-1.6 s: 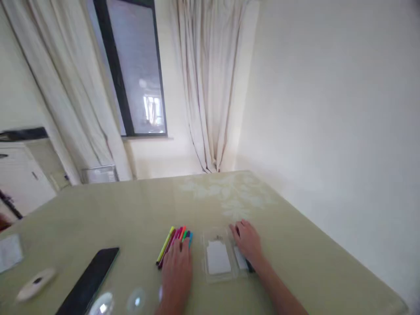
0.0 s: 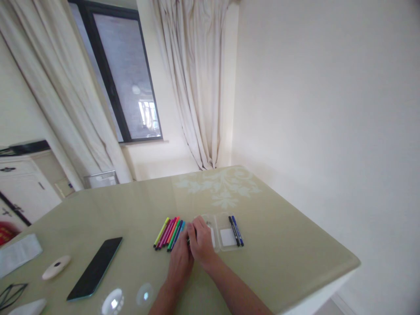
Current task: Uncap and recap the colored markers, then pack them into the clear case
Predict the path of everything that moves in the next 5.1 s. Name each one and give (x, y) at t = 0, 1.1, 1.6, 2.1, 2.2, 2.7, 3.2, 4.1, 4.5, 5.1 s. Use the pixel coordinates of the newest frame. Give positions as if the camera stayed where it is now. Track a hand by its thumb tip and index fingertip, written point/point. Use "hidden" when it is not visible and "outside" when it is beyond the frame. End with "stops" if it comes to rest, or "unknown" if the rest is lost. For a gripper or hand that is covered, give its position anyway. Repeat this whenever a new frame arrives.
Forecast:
clear plastic case: (218, 233) (218, 233) (218, 233) (218, 233) (218, 233) (218, 233) (218, 233) (218, 224) (231, 222) (232, 221)
dark blue marker: (238, 231) hidden hidden (233, 231) (229, 230) hidden hidden (176, 230) stops
black marker: (234, 231) hidden hidden (231, 229) (228, 224) hidden hidden hidden hidden hidden
red marker: hidden (182, 230) (179, 226) (173, 234) (173, 234) (173, 234) hidden hidden hidden hidden
dark blue marker cap: (233, 219) hidden hidden hidden hidden hidden hidden hidden (184, 231) (205, 215)
left hand: (190, 242)/(190, 226) (180, 231)/(176, 220) (181, 228)/(180, 215) (204, 250)/(207, 234) (206, 250)/(207, 228) (201, 245)/(210, 225) (179, 230)/(176, 222) (175, 230)/(171, 217) (181, 232)/(181, 232) (183, 227)/(185, 230)
right hand: (188, 224)/(187, 234) (225, 212)/(224, 214) (217, 208)/(220, 211) (229, 196)/(237, 209) (235, 195)/(239, 209) (212, 211)/(213, 224) (210, 221)/(209, 220) (219, 219)/(214, 208) (228, 213)/(222, 205) (208, 213)/(206, 215)

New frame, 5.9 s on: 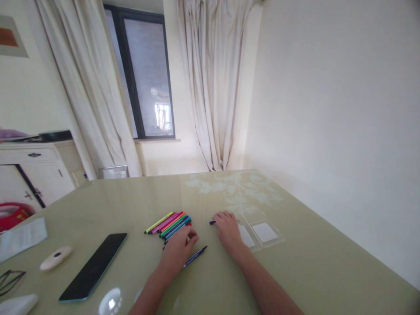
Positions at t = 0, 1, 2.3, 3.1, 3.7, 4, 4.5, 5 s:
black marker: (177, 238) (191, 239) (193, 253) stops
red marker: hidden hidden (196, 235) (190, 246) (189, 251) stops
dark green marker: hidden hidden hidden hidden (192, 231) (195, 233) (196, 235) (184, 234)
black marker cap: hidden (218, 215) hidden (213, 225) stops
red marker cap: hidden hidden (204, 231) (216, 229) hidden hidden hidden (214, 228)
dark green marker cap: hidden hidden hidden hidden (203, 227) (204, 229) (204, 231) (216, 223)
left hand: (195, 237)/(195, 240) (191, 238)/(192, 240) (199, 235)/(202, 236) (191, 235)/(191, 242) (192, 233)/(194, 233) (199, 233)/(200, 240) (199, 232)/(198, 237) (186, 231)/(186, 236)
right hand: (218, 223)/(212, 222) (216, 216)/(214, 213) (203, 231)/(199, 234) (215, 230)/(213, 233) (204, 230)/(200, 223) (205, 229)/(202, 232) (203, 229)/(201, 233) (216, 223)/(213, 226)

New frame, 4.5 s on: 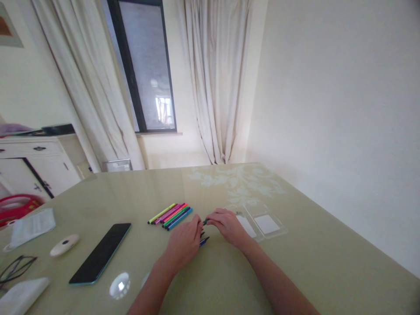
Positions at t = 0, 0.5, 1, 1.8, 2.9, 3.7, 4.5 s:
dark green marker: (198, 225) (186, 224) (189, 237) stops
light blue marker: (180, 220) (181, 220) (182, 220) (175, 221) hidden (187, 235) (187, 235)
blue marker: (178, 218) hidden hidden hidden (197, 224) (184, 233) (184, 233)
bright green marker: (177, 217) (177, 217) (177, 217) (177, 217) (177, 217) (178, 214) (200, 220)
dark green marker cap: (206, 221) (218, 214) (219, 220) stops
light blue marker cap: (190, 211) (190, 211) (190, 212) (226, 205) hidden (217, 221) (217, 221)
blue marker cap: hidden hidden hidden hidden (206, 222) (220, 222) hidden
bright green marker cap: hidden hidden hidden hidden (185, 208) (186, 208) (208, 218)
left hand: (201, 223)/(200, 228) (188, 222)/(189, 226) (181, 222)/(180, 221) (181, 216)/(182, 217) (202, 225)/(199, 232) (180, 220)/(182, 222) (196, 224)/(200, 221)
right hand: (205, 220)/(203, 224) (218, 214)/(215, 217) (218, 221)/(216, 222) (224, 205)/(221, 206) (204, 224)/(200, 225) (217, 226)/(218, 225) (206, 223)/(204, 217)

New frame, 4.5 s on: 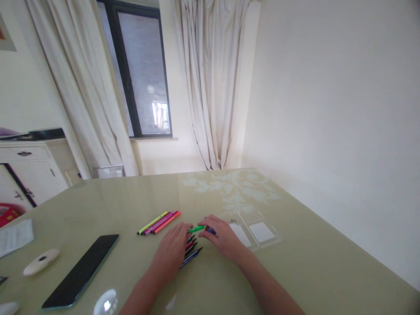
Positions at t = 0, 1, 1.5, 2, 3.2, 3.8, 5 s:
bright green marker: (192, 230) (167, 244) stops
orange marker: (167, 222) (169, 226) (191, 233) (160, 229) hidden (166, 242) (166, 242)
magenta marker: (164, 221) (164, 221) (164, 221) (164, 221) (190, 228) (168, 236) (166, 239)
pink marker: (158, 223) (158, 223) (158, 223) (158, 223) (158, 223) (158, 223) (152, 231)
bright green marker cap: (201, 227) (213, 235) stops
orange marker cap: (178, 214) (176, 219) (201, 229) (218, 220) (210, 238) stops
magenta marker cap: hidden hidden (175, 214) (175, 214) (204, 224) (214, 228) (211, 234)
pink marker cap: hidden hidden hidden hidden (170, 215) (170, 215) (224, 208)
left hand: (188, 234)/(193, 230) (165, 228)/(165, 230) (192, 233)/(194, 234) (169, 225)/(164, 226) (189, 230)/(189, 229) (166, 224)/(166, 230) (160, 222)/(160, 229)
right hand: (199, 232)/(197, 226) (212, 238)/(212, 235) (199, 229)/(196, 231) (216, 218)/(216, 218) (201, 226)/(197, 228) (212, 233)/(210, 231) (222, 209)/(219, 209)

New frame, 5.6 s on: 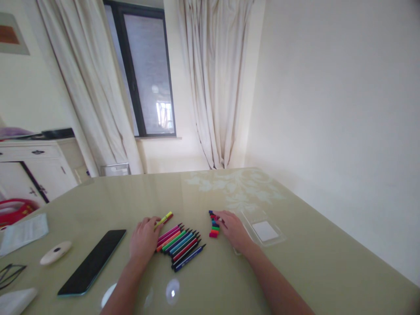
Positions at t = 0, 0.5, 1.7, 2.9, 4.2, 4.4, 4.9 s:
brown marker: (164, 221) (193, 226) (170, 222) stops
yellow marker: (163, 220) (163, 220) (167, 215) (160, 221) (173, 224) (176, 222) (176, 220)
brown marker cap: (188, 219) (202, 225) (216, 218) stops
yellow marker cap: (169, 214) (169, 214) (177, 207) (219, 210) hidden (216, 216) (215, 216)
left hand: (159, 224)/(160, 222) (186, 227)/(190, 227) (162, 217)/(164, 218) (162, 222)/(161, 225) (166, 216)/(169, 218) (168, 215)/(170, 217) (180, 220)/(177, 217)
right hand: (218, 221)/(211, 215) (204, 225)/(200, 219) (220, 221)/(212, 219) (221, 210)/(219, 209) unknown

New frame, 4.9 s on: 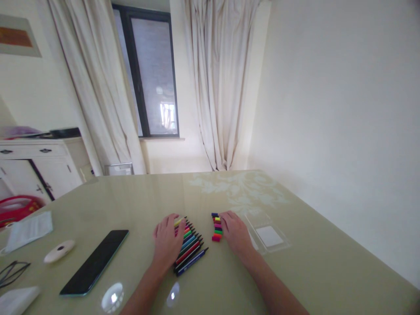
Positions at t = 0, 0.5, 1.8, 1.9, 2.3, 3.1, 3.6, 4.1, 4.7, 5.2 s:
dark blue marker: (192, 262) (196, 255) (184, 246) (185, 245) (177, 251) stops
black marker: (190, 256) hidden (184, 242) (184, 242) (176, 247) stops
red marker: (188, 252) (194, 246) (183, 238) (183, 238) (175, 243) stops
dark green marker: (188, 247) hidden (183, 235) (183, 235) (175, 240) stops
light blue marker: (188, 242) hidden (183, 232) (183, 232) (174, 237) stops
yellow marker: (178, 221) (175, 223) (168, 219) (168, 219) (171, 217) (171, 217) (171, 217) (171, 217) (174, 214) (177, 210)
dark blue marker cap: (215, 214) (215, 214) (215, 214) (215, 214) (215, 214) (213, 207) (210, 207) (207, 206) hidden hidden
yellow marker cap: (218, 219) (218, 219) (218, 219) (218, 219) (218, 219) (218, 219) (218, 219) (218, 219) (197, 208) (195, 212)
left hand: (183, 221)/(180, 218) (208, 248)/(187, 222) (194, 242)/(179, 217) (195, 244)/(179, 216) (216, 252)/(215, 226) (215, 217)/(219, 208) (211, 211)/(212, 202) (168, 212)/(169, 211) (169, 216)/(173, 215) (174, 214)/(177, 213)
right hand: (223, 219)/(217, 218) (226, 217)/(221, 215) (235, 220)/(232, 215) (235, 220)/(232, 215) (237, 218)/(233, 213) (240, 218)/(236, 217) (234, 219)/(229, 220) (228, 215)/(225, 214) (210, 209)/(207, 211) (209, 210)/(206, 212)

